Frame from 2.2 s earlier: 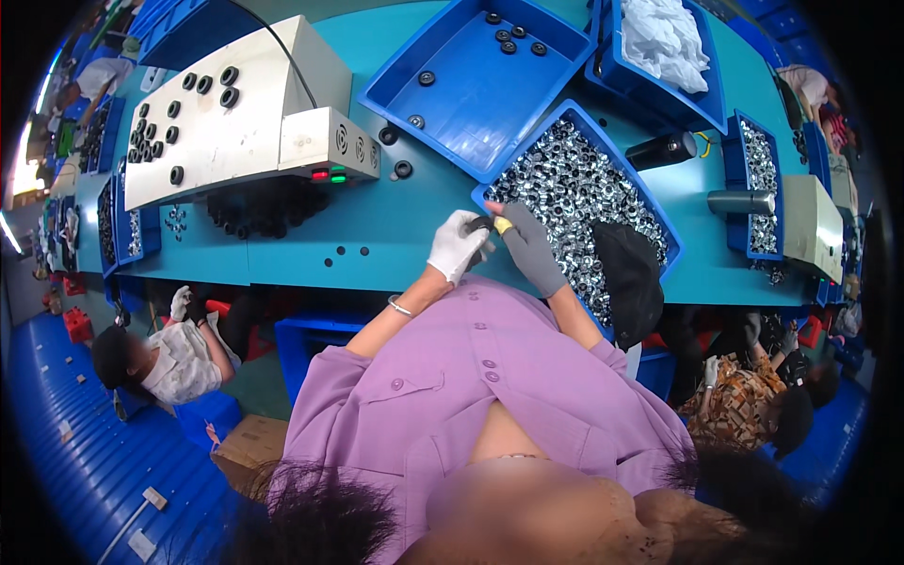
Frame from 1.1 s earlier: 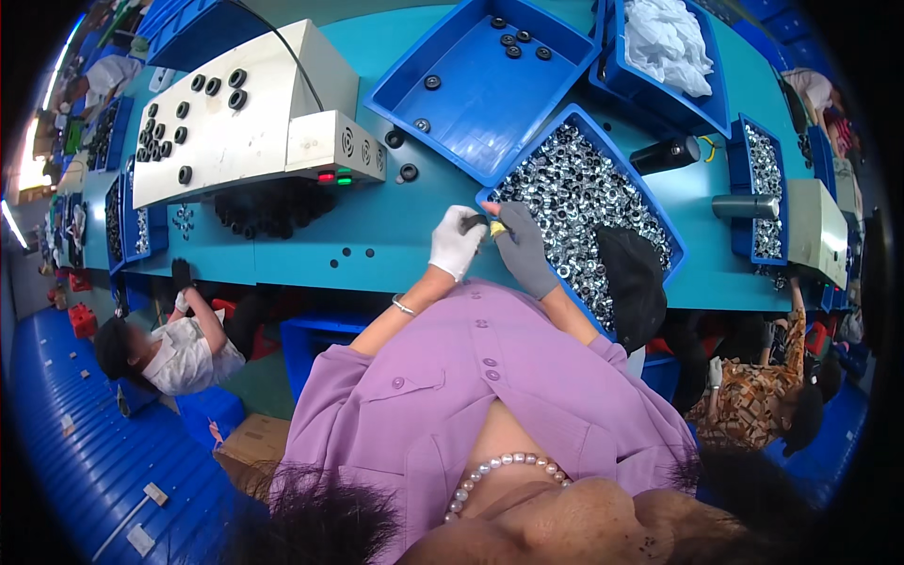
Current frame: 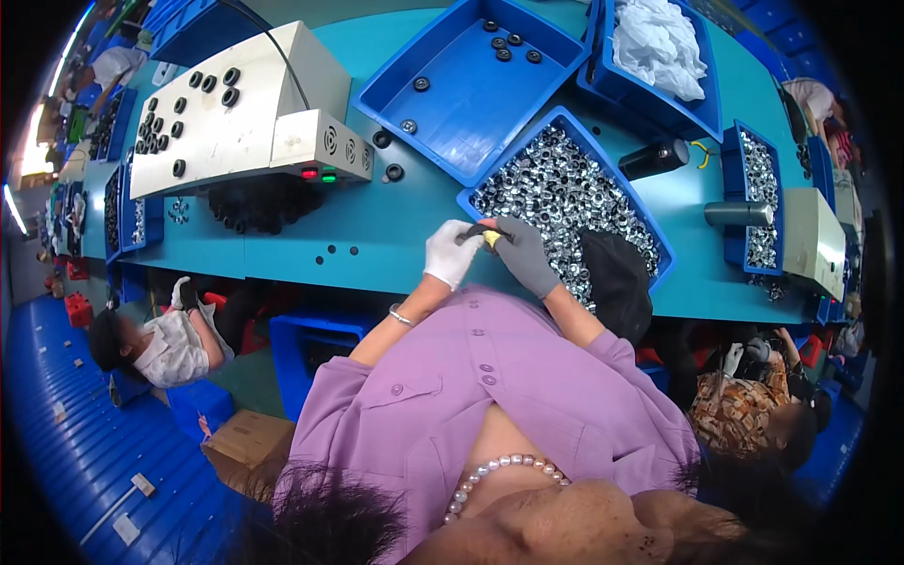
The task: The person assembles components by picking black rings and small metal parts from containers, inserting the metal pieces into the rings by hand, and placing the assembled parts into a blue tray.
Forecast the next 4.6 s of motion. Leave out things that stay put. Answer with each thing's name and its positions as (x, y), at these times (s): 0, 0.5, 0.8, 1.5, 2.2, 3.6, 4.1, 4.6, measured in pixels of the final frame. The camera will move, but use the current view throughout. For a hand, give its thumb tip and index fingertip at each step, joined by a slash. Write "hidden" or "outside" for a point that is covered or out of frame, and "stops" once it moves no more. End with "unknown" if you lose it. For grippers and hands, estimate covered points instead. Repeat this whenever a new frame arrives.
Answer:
black rubber ring: (476, 229) (456, 50) stops
black rubber ring: hidden (439, 218) (416, 208) (405, 213) (449, 231) (477, 240) (485, 233) (488, 224)
black rubber ring: hidden (440, 229) (433, 222) (444, 238) (454, 252) (470, 254) hidden hidden
small shiny metal insert: hidden hidden hidden (501, 228) (482, 230) (489, 240) hidden hidden
left hand: (477, 234)/(473, 229) (433, 213)/(452, 202) (435, 223)/(447, 189) (442, 235)/(450, 202) (449, 217)/(467, 232) (479, 230)/(487, 223) (484, 226)/(491, 216) (495, 232)/(493, 217)
right hand: (492, 234)/(481, 224) (551, 224)/(549, 212) (551, 226)/(553, 214) (512, 236)/(509, 222) (489, 240)/(486, 227) (496, 249)/(493, 236) (492, 244)/(492, 225) (501, 242)/(498, 221)

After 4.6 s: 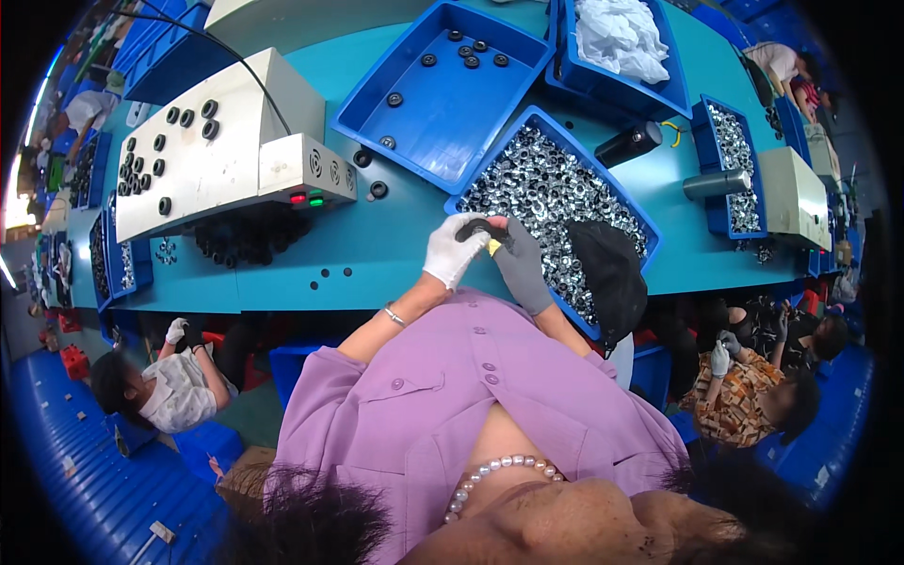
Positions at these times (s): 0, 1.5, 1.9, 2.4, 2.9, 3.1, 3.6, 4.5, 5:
black rubber ring: (480, 226) (477, 223) (483, 229) (481, 231) (413, 103) stops
black rubber ring: hidden hidden hidden hidden (438, 181) (460, 206) (477, 216) (480, 227) (490, 231)
small shiny metal insert: hidden hidden hidden hidden (547, 198) (540, 208) (534, 217) (498, 231) (494, 233)
left hand: (485, 235)/(482, 221) (484, 230)/(470, 228) (488, 240)/(479, 241) (478, 230)/(475, 239) (409, 149)/(446, 146) (425, 171)/(472, 165) (467, 225)/(492, 180) (495, 237)/(482, 211) (490, 242)/(489, 222)
right hand: (493, 243)/(488, 224) (498, 239)/(486, 224) (500, 227)/(487, 229) (498, 232)/(482, 226) (542, 200)/(545, 192) (536, 215)/(544, 201) (542, 220)/(534, 212) (506, 249)/(498, 226) (499, 243)/(494, 227)

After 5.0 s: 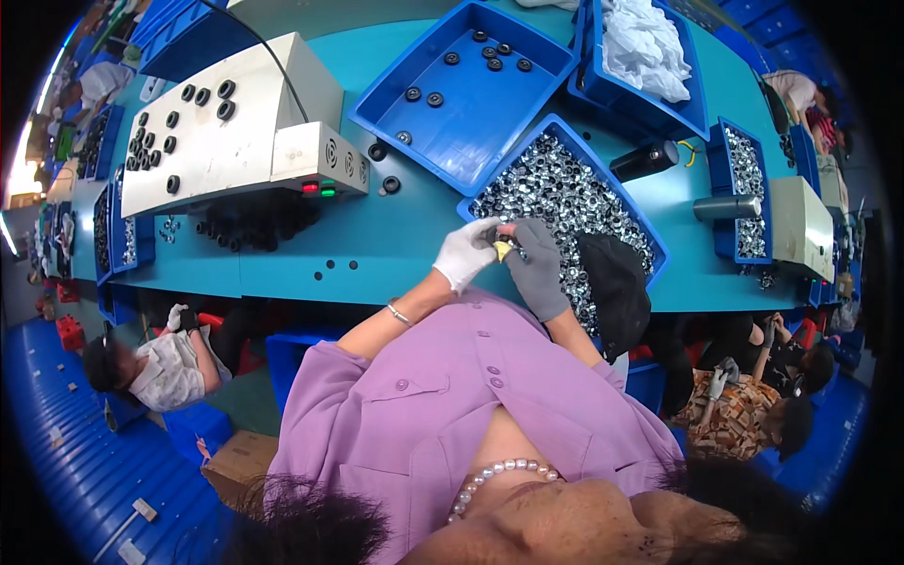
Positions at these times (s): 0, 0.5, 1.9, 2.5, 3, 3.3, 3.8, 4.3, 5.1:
black rubber ring: (501, 234) (494, 230) (482, 235) (476, 240) (472, 242) (470, 250) (475, 251) (474, 249) (461, 241)
left hand: (500, 246)/(501, 226) (495, 236)/(503, 228) (489, 239)/(487, 233) (466, 232)/(474, 243) (479, 247)/(477, 249) (477, 257)/(470, 255) (465, 244)/(472, 251) (466, 245)/(471, 252) (464, 249)/(463, 242)
right hand: (510, 247)/(506, 231) (500, 252)/(498, 228) (506, 246)/(492, 227) (491, 251)/(480, 238) (491, 257)/(479, 244) (492, 262)/(480, 247) (492, 257)/(478, 248) (490, 256)/(472, 246) (476, 245)/(463, 237)

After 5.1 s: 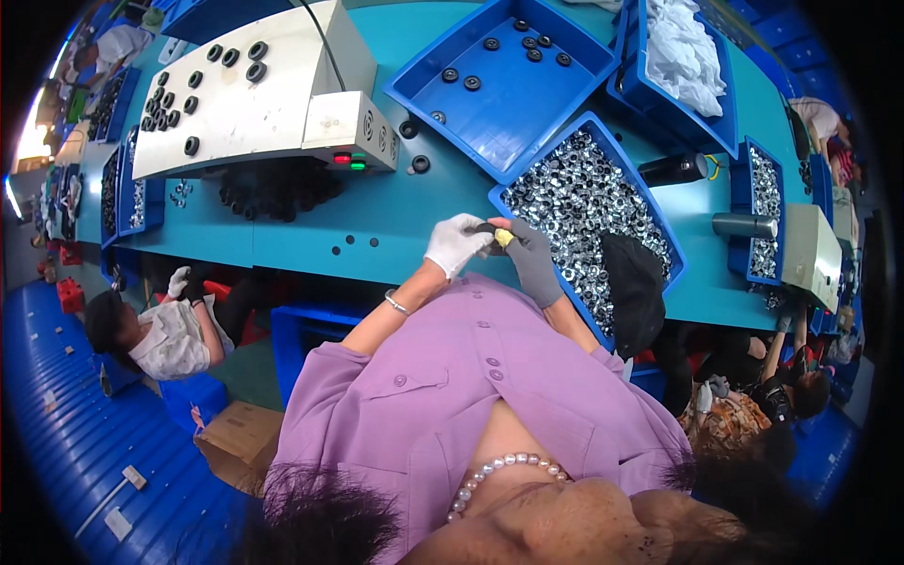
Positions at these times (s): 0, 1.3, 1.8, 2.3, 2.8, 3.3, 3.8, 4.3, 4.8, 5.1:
black rubber ring: (484, 227) (549, 102) (541, 120) stops
black rubber ring: hidden hidden hidden hidden hidden hidden (371, 201) (503, 213) stops
small shiny metal insert: hidden hidden hidden hidden hidden hidden hidden (568, 211) (535, 225) (524, 221)
left hand: (490, 236)/(489, 229) (331, 172)/(310, 157) (351, 138)/(345, 126) (317, 143)/(321, 132) (298, 124)/(307, 114) (294, 138)/(307, 123) (376, 201)/(378, 206) (489, 200)/(502, 210) (511, 219)/(510, 215) (511, 227)/(502, 197)
right hand: (503, 233)/(491, 224) (561, 121)/(567, 100) (600, 215)/(609, 200) (582, 207)/(600, 194) (580, 204)/(588, 195) (585, 203)/(588, 195) (578, 198)/(583, 188) (577, 216)/(570, 201) (552, 232)/(543, 220) (544, 238)/(530, 222)

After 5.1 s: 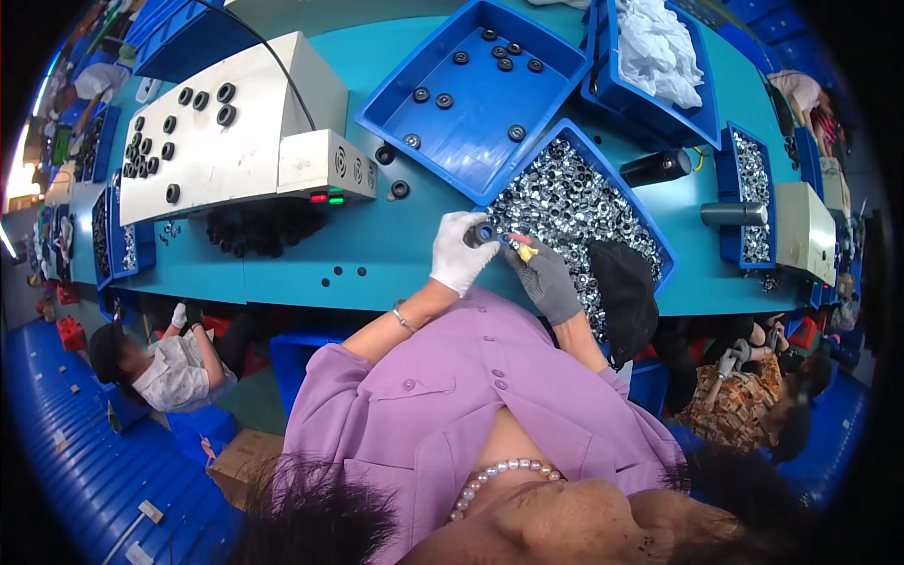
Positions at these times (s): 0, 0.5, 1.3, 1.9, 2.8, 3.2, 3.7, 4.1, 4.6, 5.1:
black rubber ring: (483, 233) (485, 236) (494, 234) (502, 212) (501, 226) (480, 215) (470, 211) (488, 156) (485, 55) (485, 55)
left hand: (495, 245)/(483, 217) (494, 249)/(488, 222) (499, 246)/(498, 233) (502, 214)/(502, 206) (508, 235)/(502, 234) (484, 216)/(493, 217) (473, 216)/(470, 220) (427, 195)/(470, 198) (429, 196)/(478, 188) (483, 229)/(489, 226)
right hand: (528, 254)/(513, 239) (504, 249)/(500, 234) (512, 255)/(501, 232) (523, 226)/(515, 206) (525, 234)/(511, 223) (502, 220)/(487, 213) (491, 220)/(477, 208) (512, 167)/(504, 150) (526, 237)/(514, 224) (530, 247)/(516, 229)

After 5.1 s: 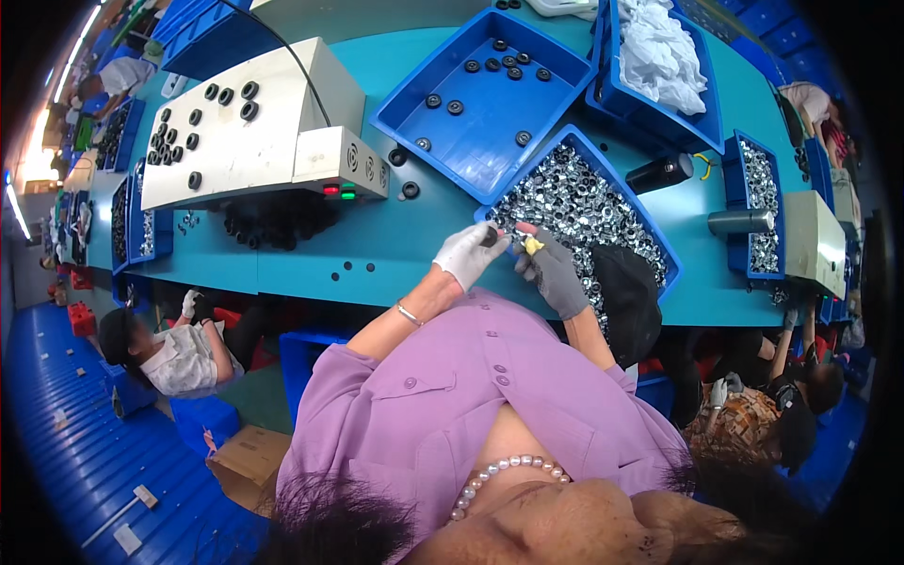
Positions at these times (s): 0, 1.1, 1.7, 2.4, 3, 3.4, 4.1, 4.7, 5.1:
black rubber ring: (489, 236) (503, 239) (502, 237) (494, 232) (504, 192) (484, 72) stops
left hand: (487, 229)/(494, 228) (491, 233)/(508, 228) (508, 246)/(512, 235) (496, 235)/(506, 237) (419, 235)/(411, 229) (329, 178)/(322, 163) unknown
right hand: (532, 247)/(519, 231) (517, 248)/(509, 227) (519, 258)/(511, 235) (510, 248)/(500, 234) (514, 207)/(505, 192) (530, 212)/(519, 203) (590, 207)/(596, 192) (577, 205)/(589, 194) (581, 204)/(587, 202)

